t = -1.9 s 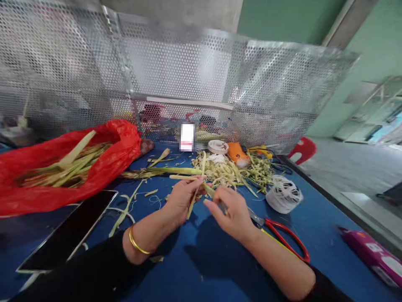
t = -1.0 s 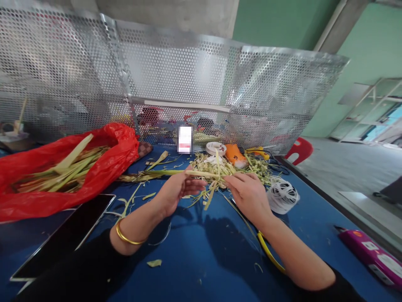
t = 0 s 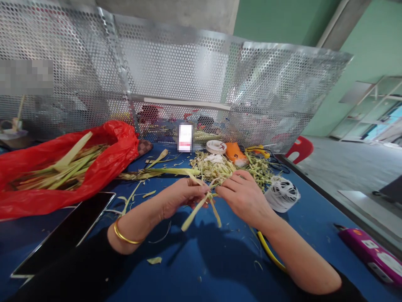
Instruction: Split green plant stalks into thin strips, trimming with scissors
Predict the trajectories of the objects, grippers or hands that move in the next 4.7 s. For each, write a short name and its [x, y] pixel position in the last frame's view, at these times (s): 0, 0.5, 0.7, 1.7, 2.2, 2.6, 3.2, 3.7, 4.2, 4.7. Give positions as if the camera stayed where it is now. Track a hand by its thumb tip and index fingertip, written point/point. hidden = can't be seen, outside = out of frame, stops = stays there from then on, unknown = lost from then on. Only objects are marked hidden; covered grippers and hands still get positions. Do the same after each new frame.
woven pale green leaf strips: [209, 191] [207, 196] [208, 198] [213, 213] [206, 193] [206, 191] [208, 190] [214, 189] [206, 187] [212, 193]
left hand: [212, 190]/[214, 196] [214, 193]/[216, 193] [214, 194]/[215, 196] [223, 219]/[223, 231] [212, 188]/[216, 194] [213, 190]/[217, 183] [215, 190]/[214, 182] [219, 192]/[219, 188] [206, 185]/[203, 182] [218, 202]/[218, 208]
right hand: [220, 191]/[219, 195] [220, 191]/[220, 194] [221, 189]/[220, 196] [207, 200]/[208, 201] [213, 199]/[212, 204] [213, 199]/[209, 198] [207, 210]/[199, 208] [217, 187]/[223, 196] [217, 195]/[212, 191] [218, 189]/[216, 192]

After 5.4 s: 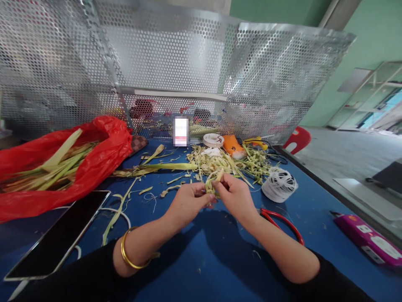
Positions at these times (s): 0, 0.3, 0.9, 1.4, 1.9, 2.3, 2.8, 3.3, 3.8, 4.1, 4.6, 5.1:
woven pale green leaf strips: [210, 186] [210, 187] [208, 185] [208, 186] [209, 187] [211, 188] [213, 195] [217, 204] [219, 210] [221, 213] [201, 179] [200, 181]
left hand: [216, 197]/[218, 195] [214, 192]/[213, 192] [209, 186]/[209, 188] [210, 189]/[211, 191] [210, 189]/[211, 191] [211, 194]/[216, 192] [207, 199]/[212, 205] [213, 210]/[208, 220] [228, 216]/[220, 220] [228, 220]/[224, 229] [207, 177]/[207, 181] [209, 180]/[207, 186]
right hand: [216, 182]/[220, 190] [214, 181]/[220, 190] [222, 176]/[220, 182] [220, 176]/[214, 176] [217, 180]/[217, 189] [215, 187]/[217, 196] [216, 189]/[214, 185] [221, 180]/[225, 190] [215, 184]/[218, 191] [214, 185]/[219, 195] [227, 177]/[227, 183] [203, 191]/[201, 206]

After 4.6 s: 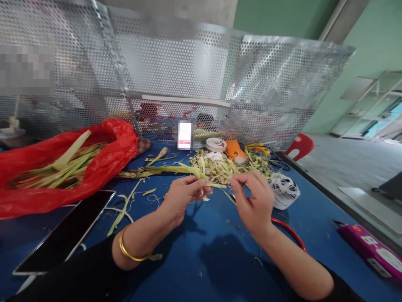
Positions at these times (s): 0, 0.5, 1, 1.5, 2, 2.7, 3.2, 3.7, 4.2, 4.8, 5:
woven pale green leaf strips: [204, 182] [203, 184] [205, 185] [206, 183] [212, 191] [215, 197] [208, 188] [211, 189] [217, 206] [220, 210] [219, 207]
left hand: [210, 180]/[210, 184] [212, 184]/[210, 190] [212, 184]/[211, 190] [211, 185]/[208, 180] [217, 193]/[216, 193] [224, 202]/[220, 207] [217, 186]/[207, 197] [216, 183]/[207, 200] [227, 207]/[225, 221] [226, 215]/[217, 228] [227, 212]/[226, 222]
right hand: [230, 180]/[230, 187] [206, 194]/[204, 208] [205, 197]/[204, 213] [204, 204]/[208, 221] [223, 178]/[225, 188] [220, 183]/[224, 192] [212, 195]/[216, 209] [219, 191]/[222, 207] [214, 193]/[222, 201] [219, 187]/[225, 198] [216, 189]/[218, 197]

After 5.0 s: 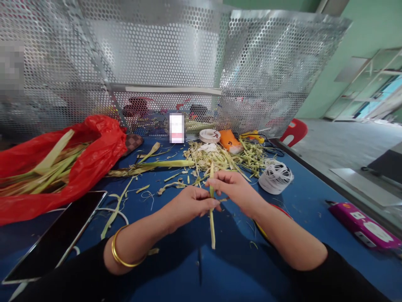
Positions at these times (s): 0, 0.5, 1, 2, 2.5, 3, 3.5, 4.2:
woven pale green leaf strips: [212, 199] [212, 200] [211, 198] [208, 195] [204, 186] [203, 188] [199, 177] [200, 178]
left hand: [220, 203]/[220, 213] [220, 207]/[219, 215] [219, 196]/[221, 210] [213, 193]/[214, 203] [206, 174]/[209, 192] [213, 189]/[200, 202] [206, 180]/[205, 177] [206, 181]/[204, 173]
right hand: [208, 181]/[211, 190] [209, 193]/[211, 194] [206, 186]/[210, 189] [213, 180]/[216, 187] [221, 171]/[219, 174] [212, 191]/[217, 200] [213, 183]/[212, 186] [205, 193]/[213, 207]

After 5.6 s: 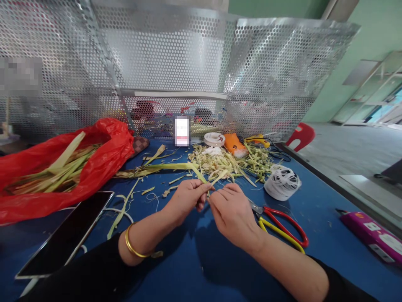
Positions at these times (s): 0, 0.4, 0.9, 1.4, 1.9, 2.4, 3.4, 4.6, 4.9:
left hand: [214, 182]/[213, 193] [214, 184]/[213, 191] [214, 189]/[215, 198] [211, 178]/[218, 191] [207, 181]/[212, 183] [211, 187]/[213, 187] [220, 188]/[213, 197] [213, 183]/[208, 189] [218, 189]/[212, 203]
right hand: [213, 199]/[214, 211] [215, 193]/[215, 203] [220, 185]/[220, 193] [223, 181]/[218, 184] [213, 191]/[211, 196] [214, 192]/[211, 195] [214, 185]/[213, 188] [209, 193]/[215, 206] [225, 181]/[222, 185]

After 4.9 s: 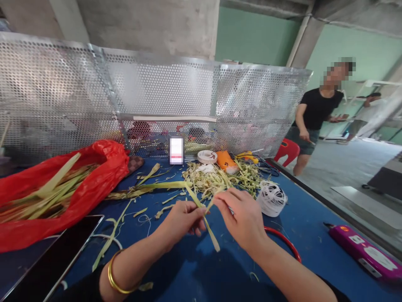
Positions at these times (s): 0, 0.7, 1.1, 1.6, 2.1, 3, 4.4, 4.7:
woven pale green leaf strips: [203, 212] [208, 229] [202, 212] [201, 205] [202, 207] [196, 200] [203, 204] [204, 205]
left hand: [210, 208]/[205, 223] [214, 222]/[209, 241] [208, 204]/[209, 221] [207, 208]/[208, 213] [210, 208]/[211, 207] [200, 199]/[200, 200] [206, 205]/[206, 208] [208, 209]/[208, 212]
right hand: [217, 200]/[214, 203] [214, 204]/[215, 208] [210, 216]/[204, 218] [210, 215]/[205, 214] [206, 220]/[201, 222] [213, 211]/[204, 204] [215, 204]/[214, 203] [210, 213]/[205, 207]

